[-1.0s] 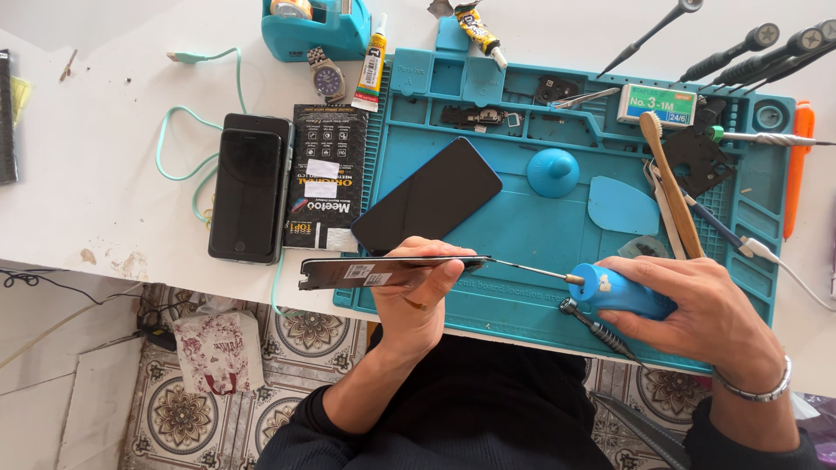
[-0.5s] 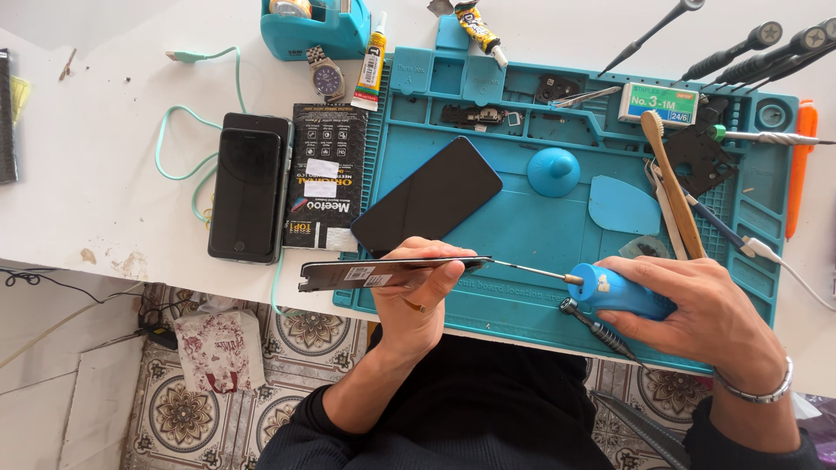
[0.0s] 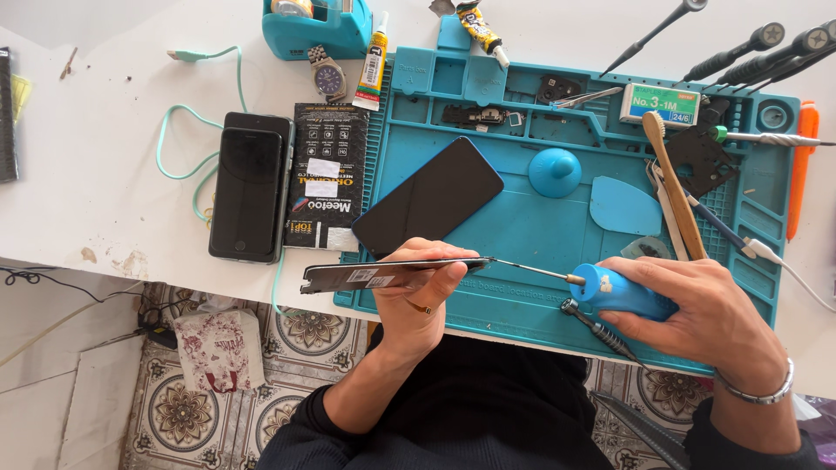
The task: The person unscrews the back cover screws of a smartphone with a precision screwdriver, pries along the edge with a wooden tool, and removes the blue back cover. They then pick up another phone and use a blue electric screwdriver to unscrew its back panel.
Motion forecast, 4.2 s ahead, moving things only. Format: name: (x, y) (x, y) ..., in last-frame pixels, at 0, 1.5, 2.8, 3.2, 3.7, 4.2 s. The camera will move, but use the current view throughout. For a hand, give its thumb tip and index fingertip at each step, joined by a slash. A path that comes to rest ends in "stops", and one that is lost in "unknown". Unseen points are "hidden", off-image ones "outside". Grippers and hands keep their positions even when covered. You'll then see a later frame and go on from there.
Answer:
phone display panel with white stickers: (392, 273) (417, 257) (391, 271) (391, 259) (396, 248) (400, 249)
left hand: (460, 270)/(447, 256) (480, 265)/(466, 243) (452, 273)/(439, 259) (442, 265)/(433, 245) (441, 259)/(431, 230) (445, 262)/(434, 235)
right hand: (605, 320)/(604, 269) (618, 310)/(615, 258) (599, 319)/(589, 269) stops

